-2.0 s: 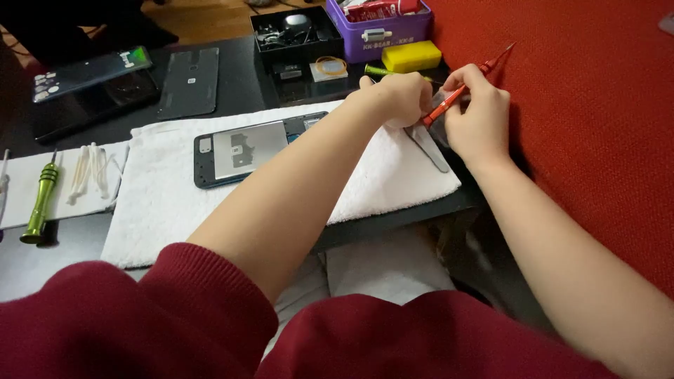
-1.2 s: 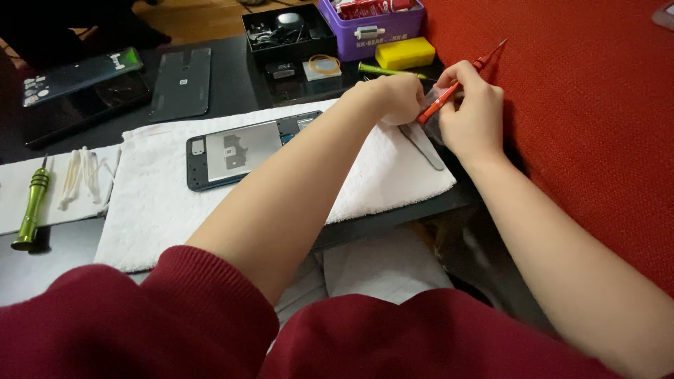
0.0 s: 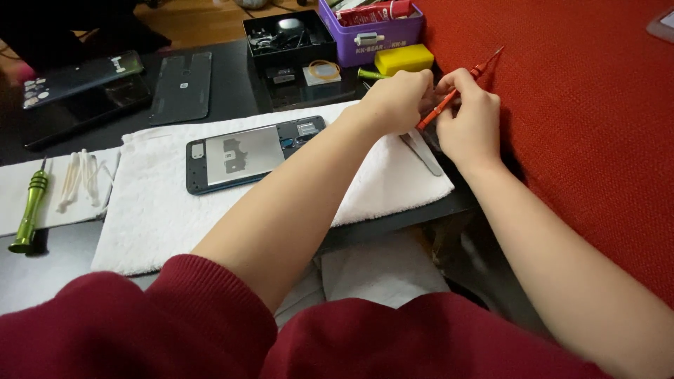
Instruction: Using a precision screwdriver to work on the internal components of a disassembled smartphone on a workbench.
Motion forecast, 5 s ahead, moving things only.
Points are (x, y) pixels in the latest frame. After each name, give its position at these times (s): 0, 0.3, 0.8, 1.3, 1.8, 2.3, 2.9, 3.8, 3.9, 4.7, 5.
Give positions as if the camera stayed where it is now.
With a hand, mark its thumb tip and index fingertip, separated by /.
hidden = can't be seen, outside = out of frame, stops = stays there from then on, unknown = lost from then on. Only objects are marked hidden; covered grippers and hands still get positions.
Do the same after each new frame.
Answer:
red precision screwdriver: (456, 92) (457, 91) (457, 90) (457, 91) (454, 92) (444, 94) (435, 92) (373, 84) stops
clear plastic screw box: (432, 118) (432, 122) (433, 123) (432, 124) (427, 114) (420, 112) (427, 111) (424, 127) stops
left hand: (409, 108)/(423, 99) (406, 115)/(423, 102) (405, 112)/(425, 108) (404, 116)/(424, 109) (407, 111)/(429, 103) (385, 105)/(415, 93) (311, 96)/(329, 88) (303, 118)/(305, 110) stops
right hand: (452, 108)/(439, 94) (455, 108)/(439, 95) (454, 107)/(440, 96) (452, 107)/(439, 97) (452, 109)/(439, 95) (438, 110)/(427, 100) (417, 119)/(418, 103) (355, 72)/(336, 93) (351, 74)/(337, 93) (353, 78)/(347, 91) (354, 80)/(343, 96)

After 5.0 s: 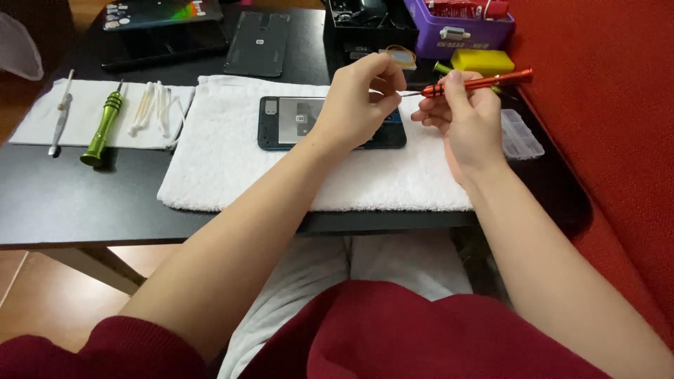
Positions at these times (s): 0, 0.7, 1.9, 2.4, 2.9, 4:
left hand: (390, 98)/(396, 93) (392, 97)/(395, 90) (394, 90)/(400, 89) (393, 90)/(397, 90) (408, 93)/(401, 92) (381, 99)/(399, 76)
right hand: (452, 72)/(435, 87) (449, 71)/(435, 85) (446, 71)/(439, 84) (445, 73)/(437, 82) (433, 77)/(430, 83) (431, 82)/(433, 88)

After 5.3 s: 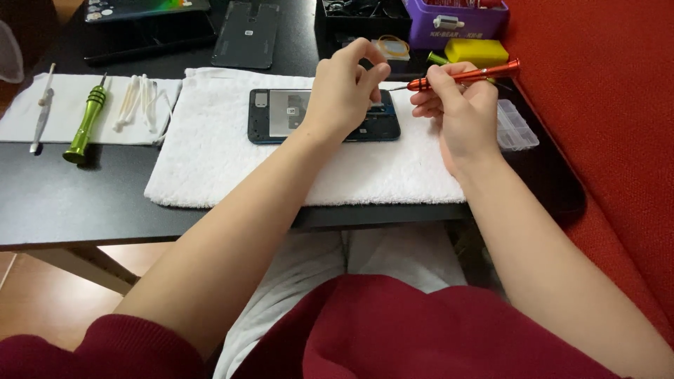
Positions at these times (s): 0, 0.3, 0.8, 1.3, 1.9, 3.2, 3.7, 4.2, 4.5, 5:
red precision screwdriver: (457, 77) (458, 79) (459, 79) (462, 69) (457, 69) (413, 41) (442, 48) (463, 76) (471, 65) (463, 55)
left hand: (382, 67)/(381, 74) (369, 56)/(379, 71) (378, 89)/(383, 70) (384, 102)/(420, 62) (390, 102)/(428, 61) (359, 100)/(401, 49) (384, 120)/(390, 102) (385, 113)/(385, 125) (386, 98)/(384, 99) (395, 103)/(387, 97)
right hand: (430, 68)/(430, 77) (429, 68)/(429, 76) (431, 68)/(431, 76) (443, 56)/(434, 71) (435, 59)/(424, 68) (379, 68)/(390, 80) (416, 59)/(424, 73) (434, 76)/(435, 87) (444, 58)/(439, 80) (439, 49)/(430, 67)

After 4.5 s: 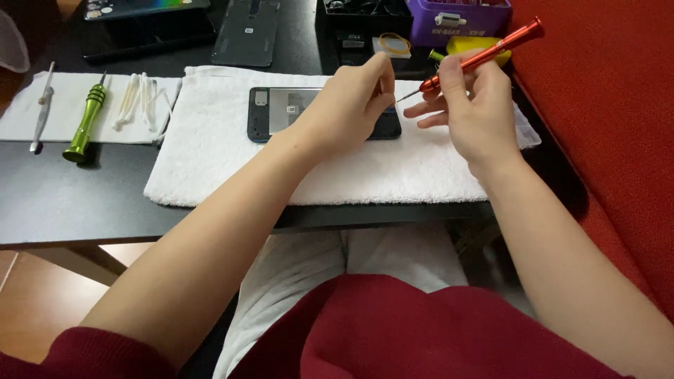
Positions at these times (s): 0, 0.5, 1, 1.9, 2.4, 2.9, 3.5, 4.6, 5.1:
red precision screwdriver: (474, 62) (465, 51) (462, 50) (415, 38) (417, 43) (421, 46) (423, 55) (419, 67) (408, 44)
left hand: (387, 95)/(385, 96) (396, 101)/(388, 94) (389, 101)/(385, 84) (349, 105)/(391, 73) (355, 105)/(390, 79) (357, 107)/(386, 83) (357, 112)/(386, 84) (374, 112)/(381, 97) (402, 111)/(383, 96)
right hand: (446, 54)/(442, 77) (441, 46)/(432, 64) (431, 51)/(427, 63) (391, 56)/(398, 69) (391, 68)/(398, 75) (394, 73)/(400, 78) (391, 81)/(398, 88) (394, 95)/(393, 95) (378, 67)/(400, 87)

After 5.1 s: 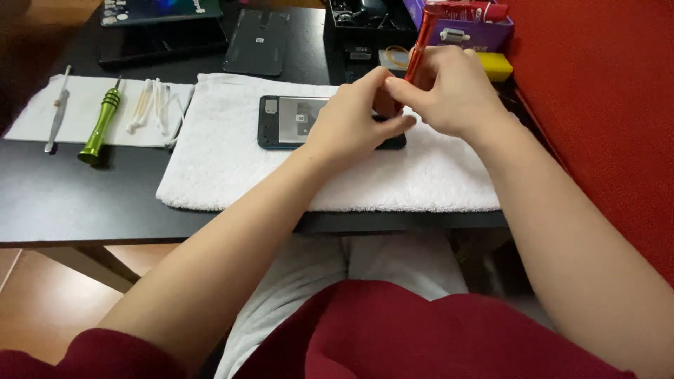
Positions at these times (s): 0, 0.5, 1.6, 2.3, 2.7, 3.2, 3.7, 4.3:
left hand: (409, 122)/(391, 107) (401, 104)/(404, 106) (401, 102)/(416, 93) (398, 89)/(415, 97) (409, 100)/(404, 98) (402, 95)/(413, 101) (406, 102)/(407, 98) (401, 94)/(414, 105)
right hand: (387, 79)/(407, 99) (425, 68)/(407, 50) (406, 65)/(408, 68) (406, 66)/(425, 75) (394, 65)/(419, 78) (406, 66)/(410, 71) (398, 67)/(412, 79) (407, 67)/(409, 71)

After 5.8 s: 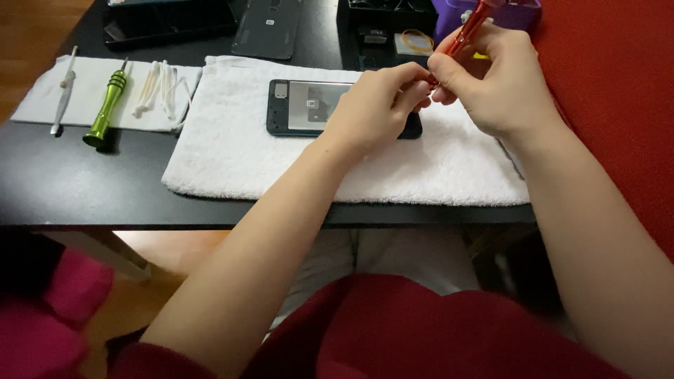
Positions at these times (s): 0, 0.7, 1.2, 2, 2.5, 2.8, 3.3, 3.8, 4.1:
red precision screwdriver: (455, 48) (456, 46) (459, 44) (446, 38) (438, 38) (442, 47) (581, 82) (564, 103) (534, 115)
clear plastic screw box: (563, 121) (563, 121) (563, 121) (563, 121) (563, 121) (563, 121) (563, 121) (563, 121) (539, 118)
left hand: (421, 84)/(433, 94) (425, 83)/(433, 92) (423, 84)/(431, 92) (443, 90)/(435, 77) (419, 77)/(429, 92) (375, 72)/(412, 55) (412, 107)/(421, 83) (408, 107)/(416, 90) (406, 106)/(415, 89)
right hand: (431, 59)/(435, 63) (431, 57)/(435, 63) (431, 60)/(434, 67) (417, 48)/(435, 65) (423, 56)/(423, 58) (409, 53)/(438, 72) (563, 68)/(541, 68) (542, 87)/(532, 92) (500, 114)/(519, 101)

